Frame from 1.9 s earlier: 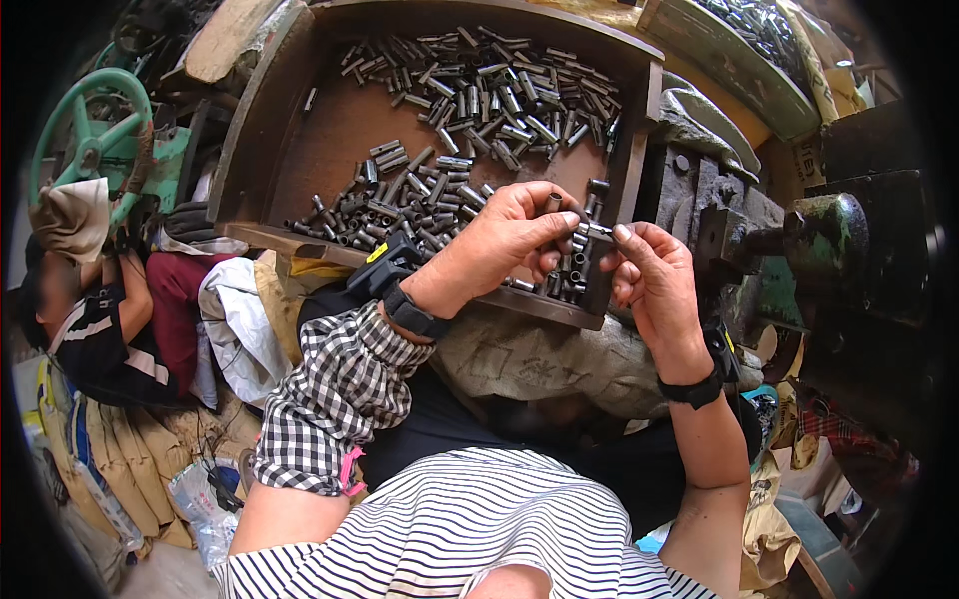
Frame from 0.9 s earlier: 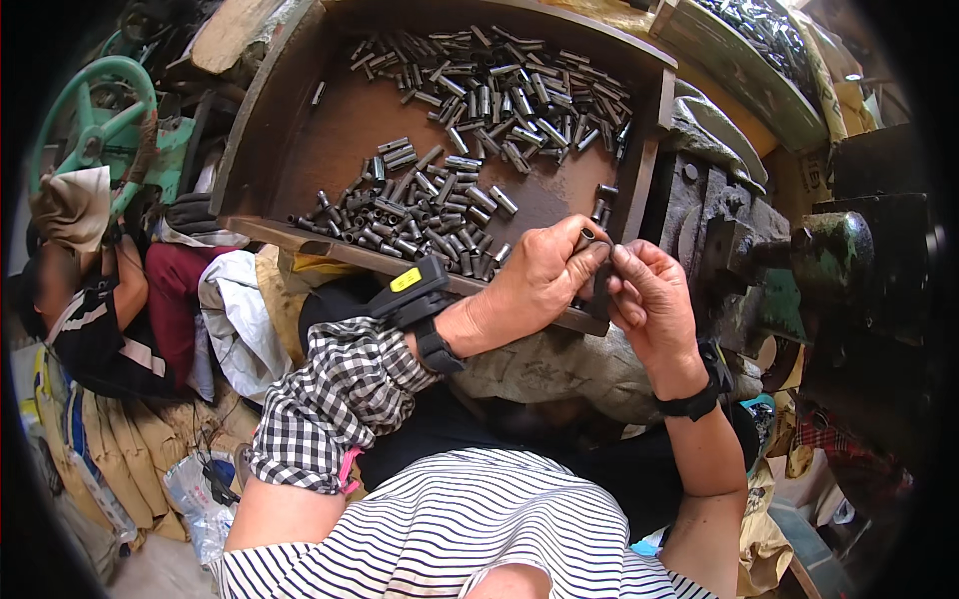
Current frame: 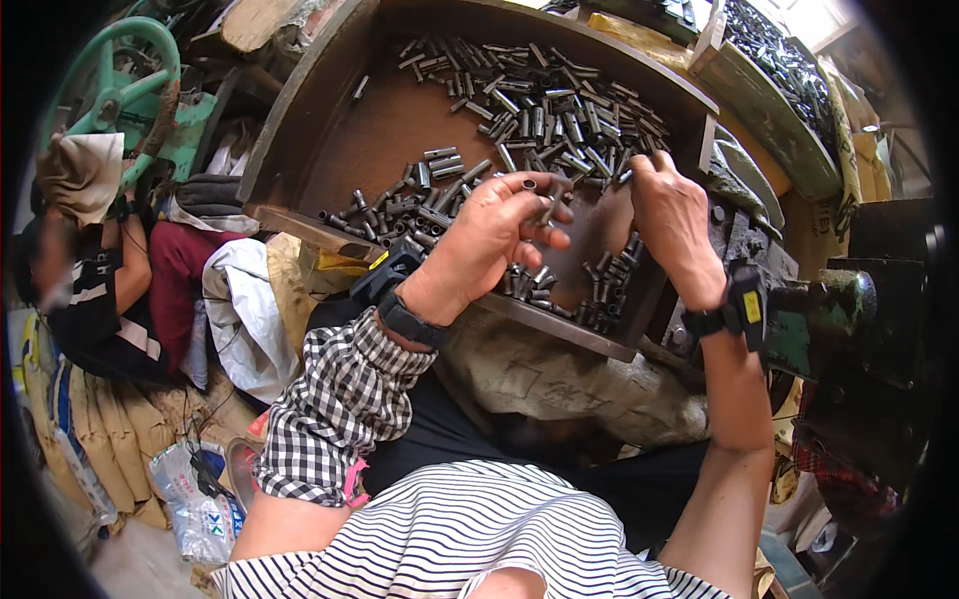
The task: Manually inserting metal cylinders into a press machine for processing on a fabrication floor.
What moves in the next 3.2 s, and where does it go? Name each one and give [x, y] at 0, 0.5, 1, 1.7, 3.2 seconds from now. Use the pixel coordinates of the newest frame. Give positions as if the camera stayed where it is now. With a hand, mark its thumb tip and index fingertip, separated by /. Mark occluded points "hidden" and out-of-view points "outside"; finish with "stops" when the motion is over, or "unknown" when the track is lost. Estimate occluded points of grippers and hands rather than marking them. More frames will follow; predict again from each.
small metal cylinder: [551, 207] hidden hidden [570, 233] [614, 268]
dark hollow metal cylinder: [529, 186] hidden hidden [558, 231] [594, 261]
small metal cylinder: hidden hidden [619, 238] [597, 252] [633, 294]
left hand: [552, 198]/[565, 187] [541, 279]/[533, 261] [553, 266]/[540, 254] [581, 254]/[577, 247] [624, 295]/[620, 291]
right hand: [637, 177]/[643, 175] [620, 210]/[631, 192] [618, 265]/[631, 253] [618, 255]/[620, 247] [652, 293]/[645, 302]

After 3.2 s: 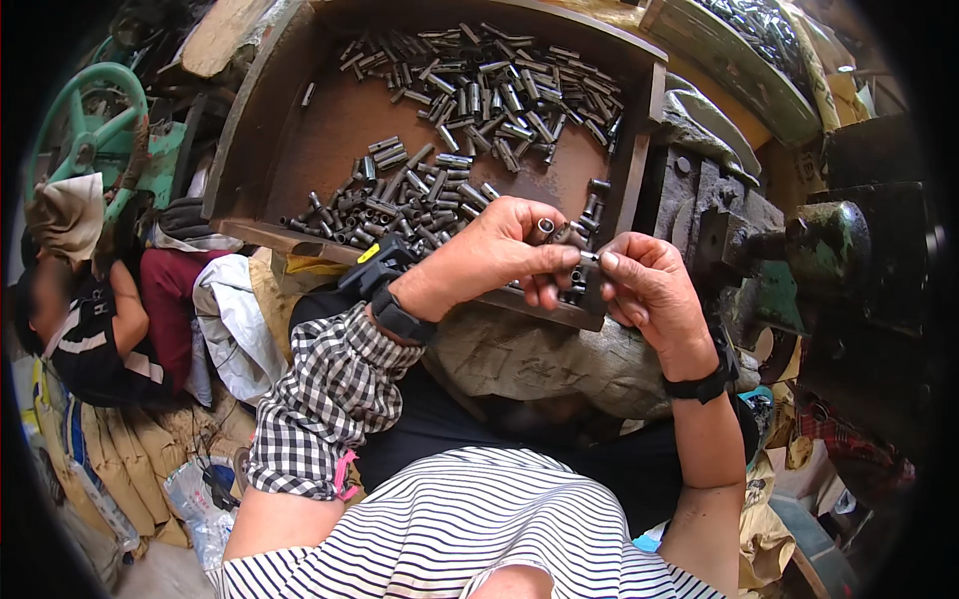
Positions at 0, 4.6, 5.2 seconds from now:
small metal cylinder: [589, 259] [713, 233] [704, 232]
left hand: [577, 261]/[576, 258] [710, 232]/[706, 226] [686, 227]/[685, 213]

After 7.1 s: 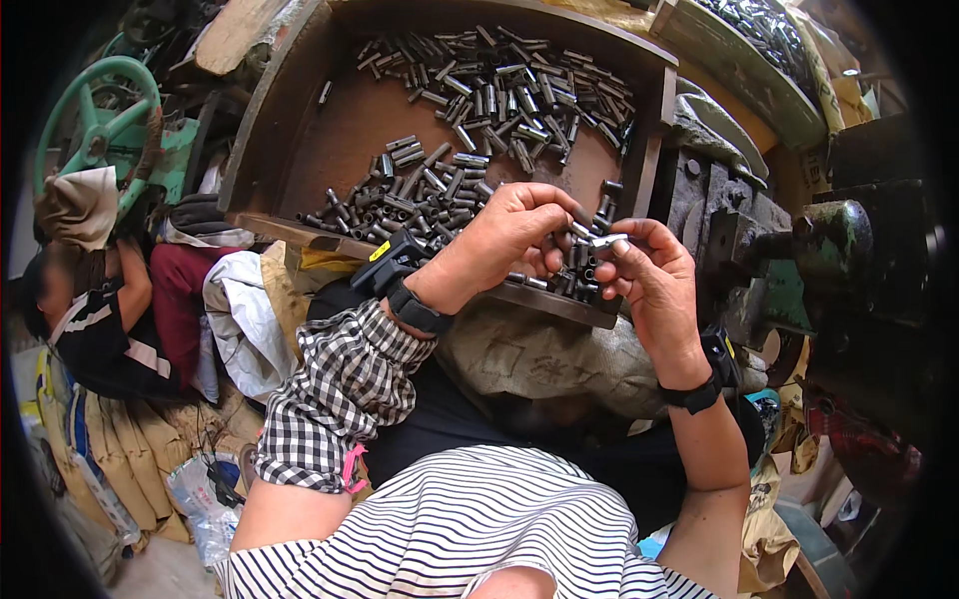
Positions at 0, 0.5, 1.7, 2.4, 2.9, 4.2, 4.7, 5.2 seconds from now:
small metal cylinder: [608, 241] [604, 235] [579, 236] hidden hidden [562, 212] [521, 188] [480, 166]
small metal cylinder: hidden hidden hidden [584, 199] [612, 232] [602, 240] [593, 218] [494, 166]
left hand: [567, 213]/[581, 219] [584, 222]/[591, 224] [572, 245]/[587, 216] [532, 221]/[542, 204] [553, 220]/[547, 208] [585, 226]/[588, 227] [572, 239]/[598, 197] [507, 176]/[509, 166]
right hand: [625, 237]/[615, 227] [635, 231]/[627, 240] [596, 228]/[597, 240] [594, 217]/[597, 205] [620, 249]/[618, 241] [626, 241]/[625, 240] [602, 224]/[603, 229] [531, 165]/[538, 155]

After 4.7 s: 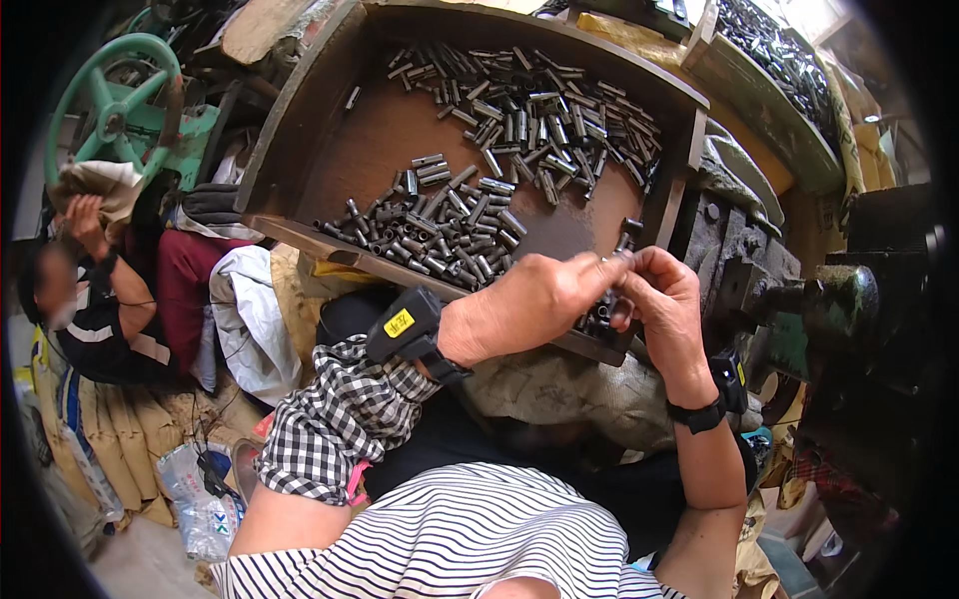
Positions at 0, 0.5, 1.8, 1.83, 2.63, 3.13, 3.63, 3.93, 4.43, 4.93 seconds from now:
small metal cylinder: [547, 221] [508, 195] hidden hidden hidden [598, 259] [592, 254] [589, 249] [589, 256] [593, 273]
small metal cylinder: [616, 259] [523, 196] hidden hidden hidden [614, 260] [609, 254] [607, 248] [607, 255] [612, 272]
left hand: [592, 278]/[624, 240] [534, 209]/[537, 198] [596, 234]/[592, 209] [597, 241]/[594, 213] [599, 258]/[588, 250] [622, 281]/[623, 274] [622, 276]/[626, 269] [623, 270]/[624, 262] [624, 274]/[624, 265] [622, 293]/[623, 276]
right hand: [624, 265]/[624, 270] [557, 195]/[565, 186] [660, 270]/[658, 262] [655, 273]/[654, 265] [642, 279]/[643, 271] [641, 278]/[643, 259] [665, 265]/[662, 267] [661, 267]/[656, 272] [662, 269]/[657, 277] [657, 273]/[656, 286]

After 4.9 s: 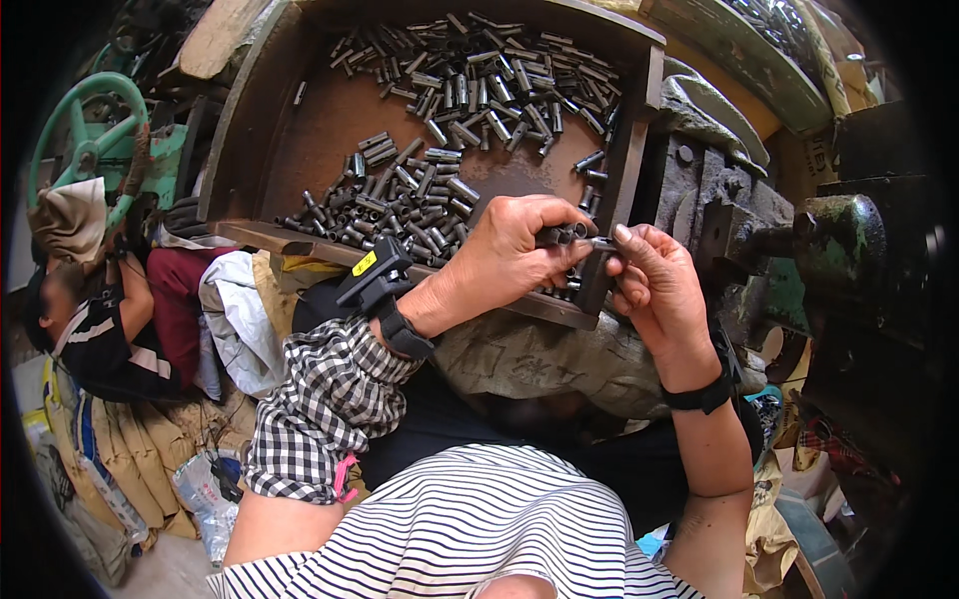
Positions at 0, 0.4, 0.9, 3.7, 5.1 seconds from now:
small metal cylinder: [554, 235] [545, 270] [537, 208] hidden hidden
small metal cylinder: [575, 232] [566, 259] [554, 210] hidden hidden
small metal cylinder: [602, 243] [582, 261] [578, 228] [701, 223] hidden
left hand: [589, 254]/[590, 235] [582, 283]/[571, 253] [566, 230]/[565, 224] [695, 223]/[698, 210] [702, 224]/[704, 214]
right hand: [628, 229]/[629, 243] [603, 257]/[609, 264] [610, 238]/[617, 233] unknown

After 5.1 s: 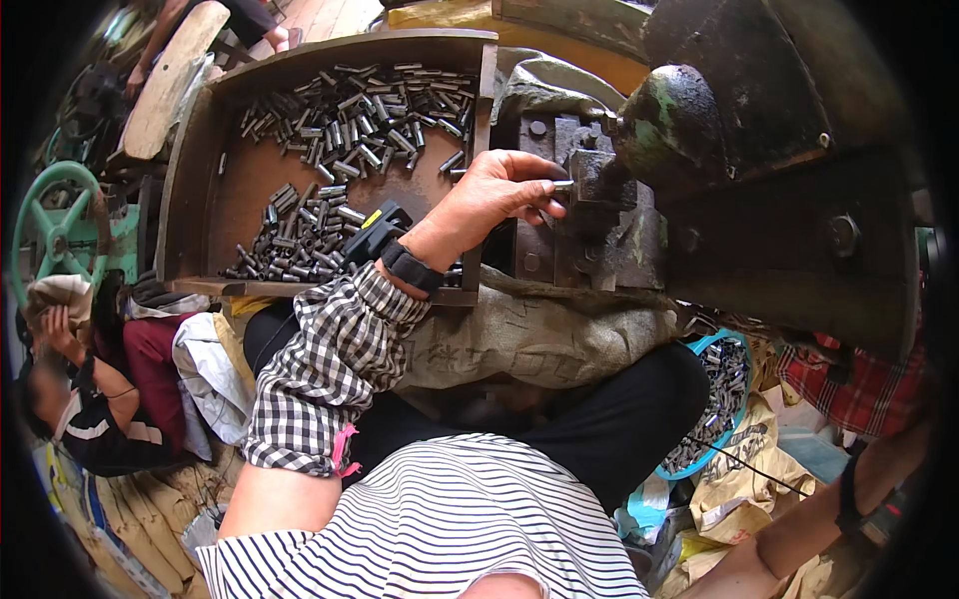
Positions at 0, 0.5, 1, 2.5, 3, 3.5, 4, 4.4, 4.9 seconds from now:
small metal cylinder: hidden hidden hidden [447, 217] [445, 214] [438, 296] [329, 187] hidden hidden
left hand: [553, 184]/[562, 176] [560, 183]/[559, 178] [419, 239]/[417, 215] [417, 205]/[432, 197] [423, 206]/[436, 205] [437, 310]/[467, 271] [348, 193]/[351, 182] [366, 233]/[365, 219] [368, 231]/[368, 226]

